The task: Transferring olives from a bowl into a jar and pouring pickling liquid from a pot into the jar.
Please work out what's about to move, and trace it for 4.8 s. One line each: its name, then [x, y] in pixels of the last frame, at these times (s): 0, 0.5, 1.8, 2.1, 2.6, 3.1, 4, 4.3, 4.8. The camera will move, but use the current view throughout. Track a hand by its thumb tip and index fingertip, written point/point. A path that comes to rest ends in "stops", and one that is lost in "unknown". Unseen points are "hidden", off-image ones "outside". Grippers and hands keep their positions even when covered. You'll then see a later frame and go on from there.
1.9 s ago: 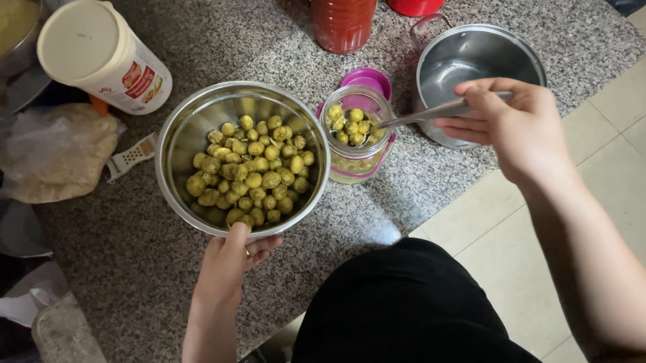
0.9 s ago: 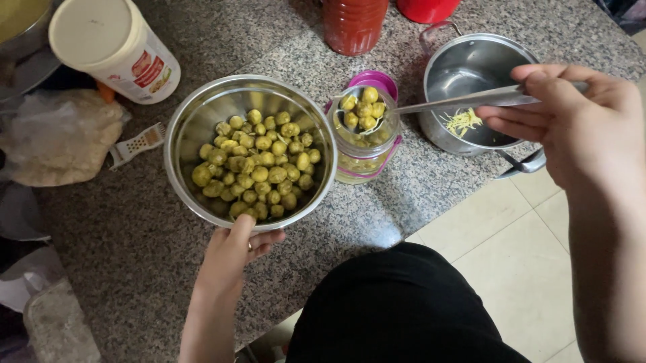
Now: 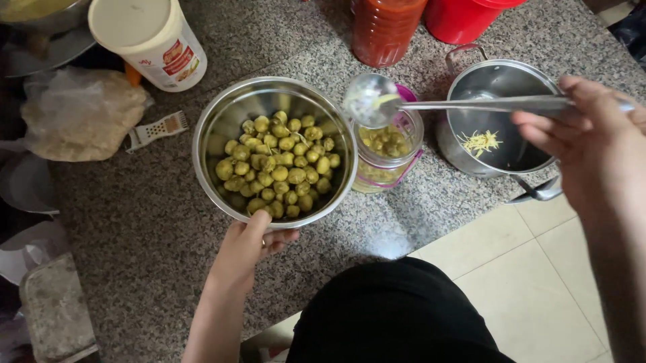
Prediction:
steel bowl of green olives: [275, 153] [275, 152] [262, 135] [265, 138] [271, 148] [271, 151] [268, 148] stops
long steel slotted spoon: [474, 105] [414, 131] [493, 159] [486, 164] [510, 112] [411, 140] [401, 134] [415, 127] [420, 138]
left hand: [267, 218]/[287, 220] [269, 216]/[270, 212] [252, 206]/[272, 202] [255, 206]/[277, 206] [260, 213]/[279, 213] [258, 223]/[278, 219] [258, 218]/[279, 216] [260, 218]/[279, 213] [263, 215]/[282, 215]
right hand: [586, 90]/[564, 84] [439, 143]/[427, 136] [508, 211]/[502, 189] [495, 219]/[489, 197] [556, 181]/[551, 173] [435, 183]/[422, 162] [414, 114]/[403, 122] [451, 95]/[435, 102] [456, 125]/[436, 128]

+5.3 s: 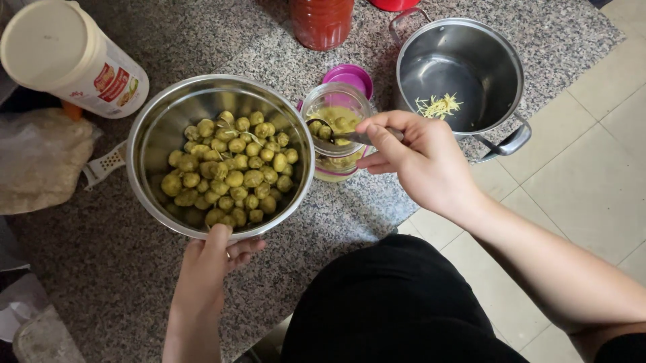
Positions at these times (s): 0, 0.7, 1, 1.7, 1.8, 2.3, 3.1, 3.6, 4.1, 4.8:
long steel slotted spoon: [353, 137] [363, 112] [361, 123] [354, 134] [361, 128] [399, 106] [338, 105] [346, 126] [348, 118] [355, 111]
right hand: [370, 130]/[356, 136] [400, 80]/[385, 84] [392, 100]/[375, 107] [378, 124]/[363, 127] [392, 111]/[374, 115] [460, 76]/[445, 79] [419, 103]/[403, 93] [409, 167]/[376, 156] [367, 126]/[361, 116] [370, 73]/[365, 86]

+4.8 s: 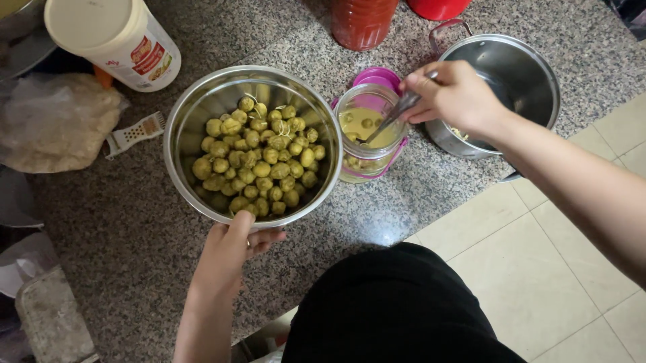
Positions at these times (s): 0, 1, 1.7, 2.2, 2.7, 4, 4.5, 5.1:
long steel slotted spoon: [392, 115] [387, 131] [389, 131] [405, 118] [405, 116] [349, 130] [430, 72] [368, 138]
left hand: [250, 222]/[271, 214] [250, 220]/[270, 213] [248, 220]/[268, 211] [247, 220]/[272, 215] [248, 221]/[271, 213] [257, 220]/[278, 217] [253, 219]/[276, 218] [252, 218]/[258, 213]
right hand: [414, 79]/[406, 91] [410, 110]/[397, 122] [411, 112]/[398, 124] [448, 80]/[433, 87] [453, 79]/[441, 87] [415, 135]/[401, 139] [557, 49]/[539, 40] [405, 169]/[392, 166]

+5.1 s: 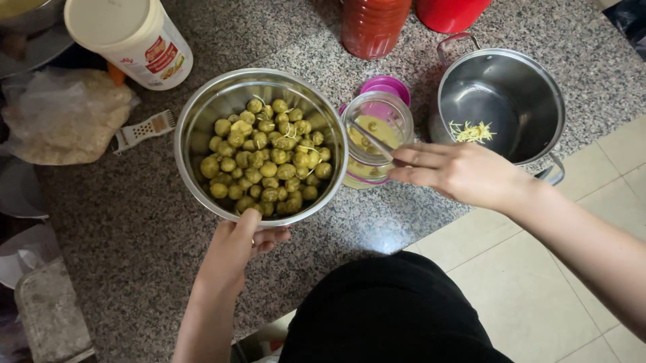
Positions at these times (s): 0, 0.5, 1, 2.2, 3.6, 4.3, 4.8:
long steel slotted spoon: [376, 142] [390, 135] [400, 124] [392, 142] [466, 97] [417, 93] [391, 132]
left hand: [258, 217]/[263, 213] [257, 214]/[265, 211] [254, 221]/[276, 213] [257, 216]/[280, 213] stops
right hand: [411, 174]/[398, 171] [400, 118]/[398, 117] [441, 90]/[429, 95] [410, 141]/[397, 135] [564, 64]/[549, 53] [521, 81]/[510, 69] [421, 167]/[403, 154]

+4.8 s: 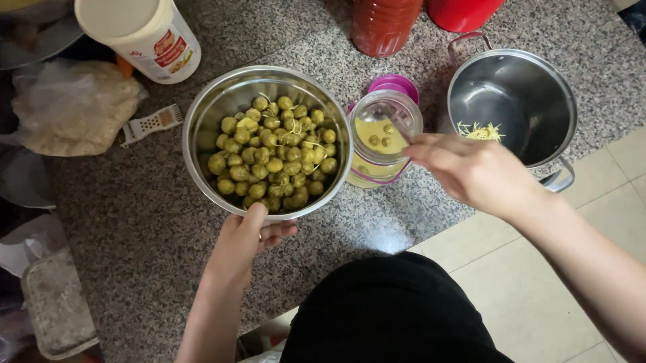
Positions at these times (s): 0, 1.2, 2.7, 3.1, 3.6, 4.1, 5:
long steel slotted spoon: [402, 130] [409, 137] [433, 124] [464, 113] [478, 101] [379, 116] [412, 133]
right hand: [431, 167]/[413, 153] [438, 128]/[428, 113] [487, 96]/[474, 90] [544, 80]/[536, 75] [580, 65]/[569, 52] [470, 147]/[461, 127] [444, 154]/[431, 138]

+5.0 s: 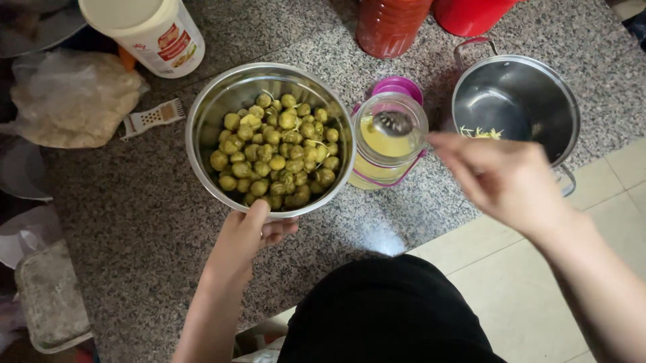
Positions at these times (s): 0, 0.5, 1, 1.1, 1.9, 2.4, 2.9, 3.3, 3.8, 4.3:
steel bowl of green olives: [271, 140] [273, 138] [270, 143] [270, 144] [264, 154] [273, 141] [274, 133] stops
long steel slotted spoon: [420, 135] [412, 126] [408, 130] [410, 125] [438, 113] [434, 130] [437, 128] [447, 117] [446, 120] [450, 113]
left hand: [265, 210]/[288, 210] [265, 208]/[282, 204] [260, 218]/[276, 212] [263, 213]/[274, 203] [273, 211]/[279, 199] [292, 191]/[306, 190] [333, 184]/[334, 184] [340, 89]/[339, 93] [337, 114]/[324, 101] [322, 87]/[309, 90]
right hand: [452, 158]/[439, 141] [435, 136]/[424, 127] [430, 107]/[421, 102] [435, 100]/[425, 94] [481, 94]/[480, 79] [491, 115]/[491, 98] [497, 107]/[495, 91] [524, 83]/[517, 73] [519, 104]/[513, 93] [528, 93]/[529, 79]

